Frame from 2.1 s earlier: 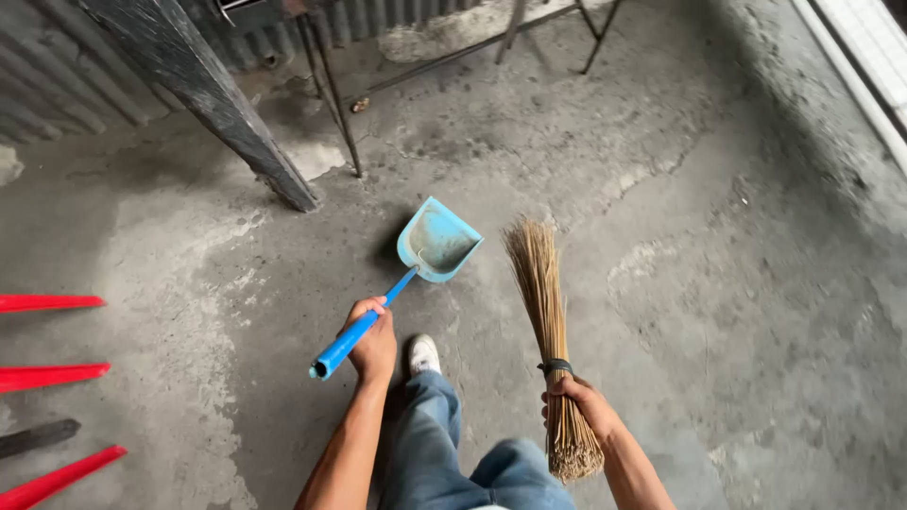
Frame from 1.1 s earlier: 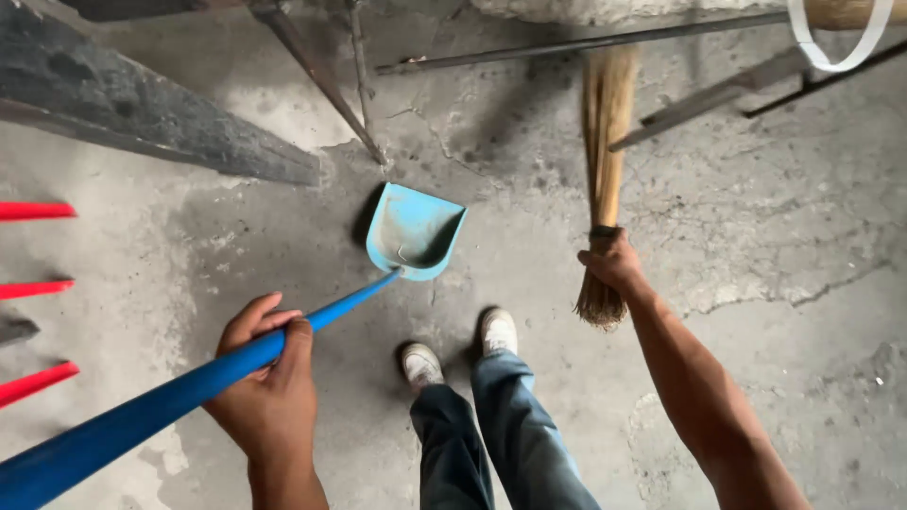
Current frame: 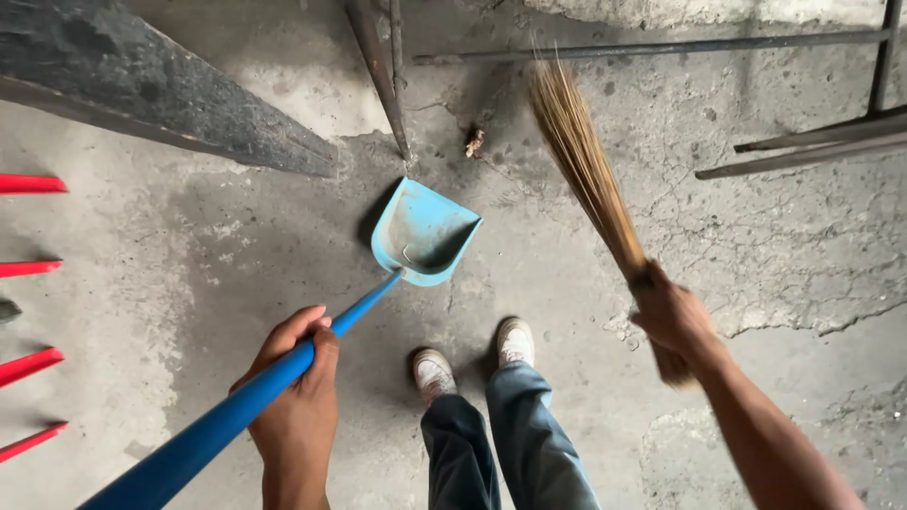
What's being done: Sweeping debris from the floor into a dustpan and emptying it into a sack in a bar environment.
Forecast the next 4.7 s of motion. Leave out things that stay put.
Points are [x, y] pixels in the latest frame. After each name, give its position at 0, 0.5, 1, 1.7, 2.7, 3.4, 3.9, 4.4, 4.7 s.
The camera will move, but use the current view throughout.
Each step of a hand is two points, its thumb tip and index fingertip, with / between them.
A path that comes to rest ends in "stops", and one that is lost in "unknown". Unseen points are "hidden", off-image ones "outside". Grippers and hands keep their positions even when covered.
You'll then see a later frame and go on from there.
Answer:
blue long-handled dustpan: [422, 237] [427, 244] [420, 252] [386, 292] [635, 290] [637, 288] [645, 278] [655, 284] [673, 286]
straw hand broom: [618, 234] [569, 366] [499, 319] [628, 347] [572, 403] [547, 437] [588, 364] [691, 469] [555, 388]
small tan crumpled scrap: [473, 142] [457, 216] [434, 237] [373, 292] [543, 252] [551, 248] [593, 249] [606, 258] [606, 254]
left hand: [326, 328]/[321, 312] [338, 311]/[330, 300] [355, 304]/[351, 295] [315, 352]/[309, 356] [556, 248]/[553, 252] [539, 259]/[542, 264] [581, 244]/[579, 241] [619, 238]/[591, 244] [625, 239]/[599, 237]
right hand: [630, 316]/[649, 269] [630, 450]/[608, 383] [511, 402]/[528, 359] [583, 458]/[583, 431] [552, 482]/[569, 452] outside/[546, 480] [549, 404]/[556, 408] [633, 480]/[626, 479] [516, 440]/[525, 426]

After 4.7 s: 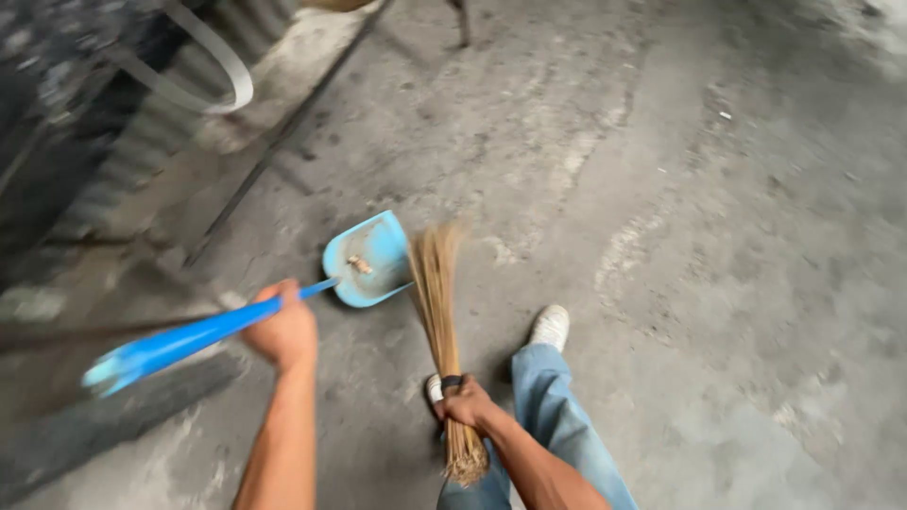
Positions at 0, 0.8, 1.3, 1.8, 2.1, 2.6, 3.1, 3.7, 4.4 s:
blue long-handled dustpan: [364, 262] [788, 37] [835, 12] [824, 13] [792, 4] outside outside outside outside
straw hand broom: [446, 354] [830, 206] [790, 220] [688, 208] [809, 224] [658, 194] [725, 162] [725, 170] [682, 153]
small tan crumpled scrap: [360, 265] [772, 38] [817, 8] [807, 12] [774, 4] outside outside outside outside
left hand: [289, 281]/[288, 289] outside outside outside outside outside outside outside outside
right hand: [444, 413]/[457, 395] [788, 229]/[795, 236] [784, 270]/[782, 260] [675, 239]/[682, 245] [777, 257]/[790, 263] [648, 236]/[659, 229] [718, 206]/[731, 202] [720, 224]/[733, 206] [656, 194]/[676, 195]

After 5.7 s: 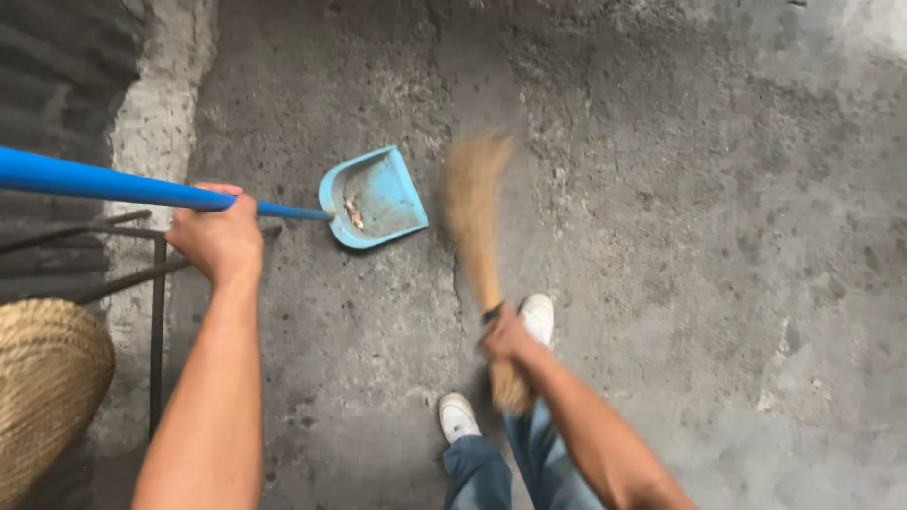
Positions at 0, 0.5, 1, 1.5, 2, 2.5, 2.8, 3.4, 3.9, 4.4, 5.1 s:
blue long-handled dustpan: [370, 200] [397, 145] outside outside outside outside outside outside outside outside outside
straw hand broom: [485, 276] [635, 259] [812, 202] outside outside outside outside outside outside outside outside
small tan crumpled scrap: [353, 214] [383, 154] outside outside outside outside outside outside outside outside outside
left hand: [239, 193]/[235, 189] [212, 147]/[203, 144] outside outside outside outside outside outside outside outside outside
right hand: [481, 342]/[496, 311] [661, 353]/[675, 304] [788, 243]/[770, 255] outside outside outside outside outside outside outside outside

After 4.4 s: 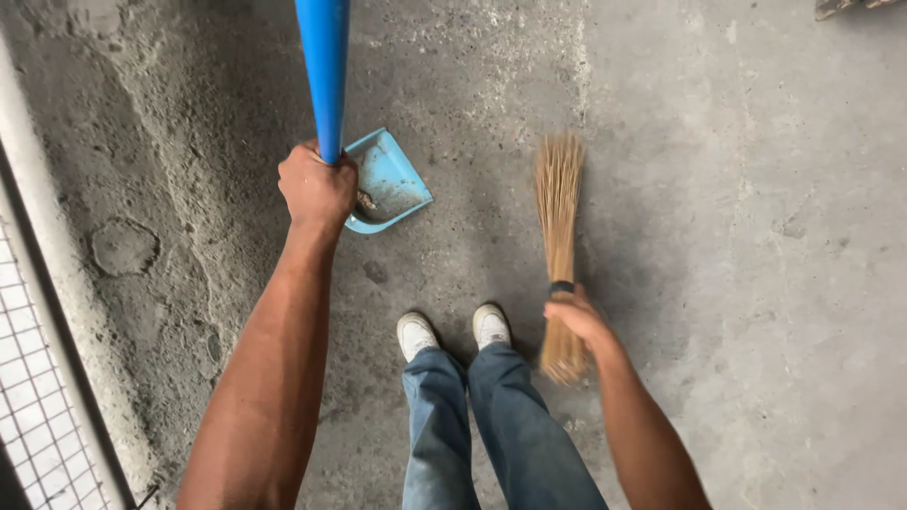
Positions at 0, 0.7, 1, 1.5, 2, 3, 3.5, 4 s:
blue long-handled dustpan: [380, 181] [384, 177] [388, 181] [366, 188] [359, 188] [651, 322] [645, 309] [627, 269]
straw hand broom: [560, 259] [622, 317] [449, 328] [622, 251] [461, 335] [570, 418] [637, 487] [579, 379]
small tan crumpled scrap: [366, 201] [368, 191] [372, 196] [352, 199] [353, 202] [640, 317] [631, 306] [617, 283]
left hand: [337, 159]/[338, 159] [334, 154]/[337, 152] [345, 167]/[336, 173] [246, 188]/[250, 187] [280, 182]/[280, 184] [609, 269]/[611, 274] [601, 260]/[604, 260] [574, 238]/[576, 233]
right hand: [545, 313]/[555, 288] [590, 351]/[596, 346] [437, 386]/[439, 366] [602, 298]/[609, 286] [485, 403]/[476, 365] [528, 446]/[522, 445] outside [556, 440]/[563, 410]

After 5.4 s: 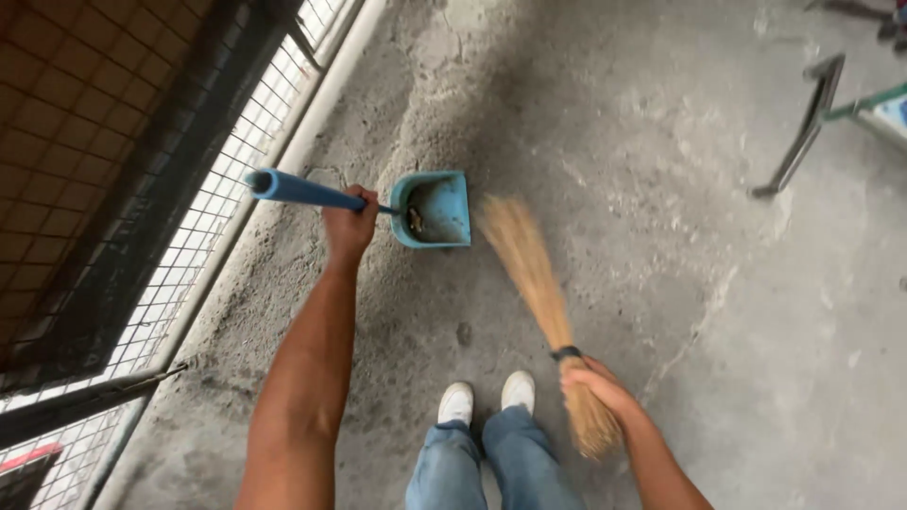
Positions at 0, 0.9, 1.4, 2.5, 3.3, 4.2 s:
blue long-handled dustpan: [428, 210] [396, 149] [519, 13] outside outside outside
straw hand broom: [556, 326] [480, 239] [700, 223] [647, 133] [671, 83] outside
small tan crumpled scrap: [415, 221] [385, 162] [505, 24] outside outside outside
left hand: [373, 197]/[370, 199] [327, 120]/[326, 123] outside outside outside outside
right hand: [566, 376]/[562, 367] [478, 278]/[492, 272] [669, 225]/[664, 236] [621, 156]/[619, 166] [646, 105]/[646, 120] [721, 1]/[720, 25]

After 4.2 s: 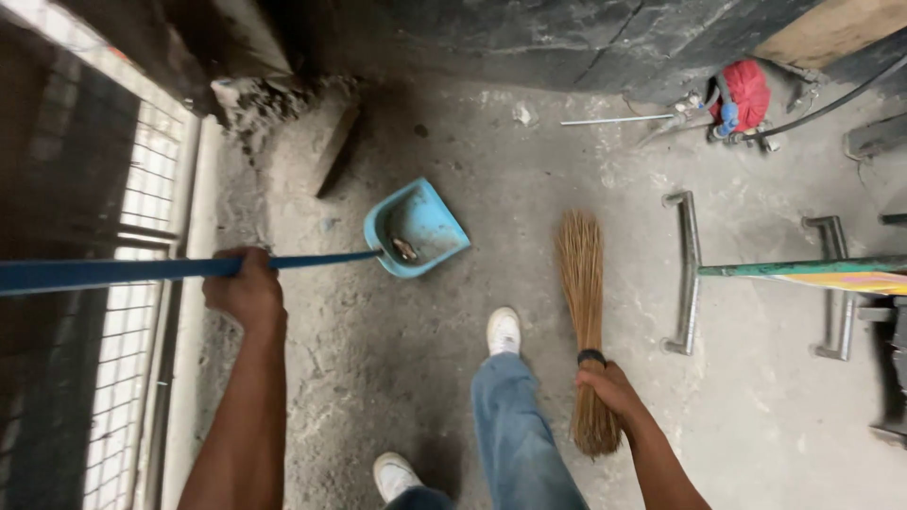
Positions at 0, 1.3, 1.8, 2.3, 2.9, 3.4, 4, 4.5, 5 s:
blue long-handled dustpan: [412, 231] [453, 129] [445, 123] [425, 123] [338, 163] [294, 176] [239, 224] [245, 235] [257, 247]
straw hand broom: [588, 331] [618, 219] [537, 259] [476, 264] [498, 154] [464, 245] [382, 281] [435, 251] [475, 239]
small tan crumpled scrap: [405, 249] [446, 143] [442, 141] [427, 141] [337, 180] [310, 192] [248, 242] [249, 257] [261, 271]
left hand: [259, 251]/[258, 252] [396, 124]/[391, 128] [410, 124]/[405, 125] [382, 124]/[376, 123] [249, 190]/[247, 190] [241, 212]/[238, 215] [164, 297]/[164, 301] [199, 266]/[195, 271] [207, 275]/[201, 280]
right hand: [577, 373]/[584, 372] [601, 245]/[600, 251] [567, 318]/[558, 290] [486, 317]/[490, 306] [497, 196]/[504, 188] [515, 284]/[499, 259] [418, 322]/[416, 298] [446, 299]/[453, 279] [517, 284]/[506, 252]

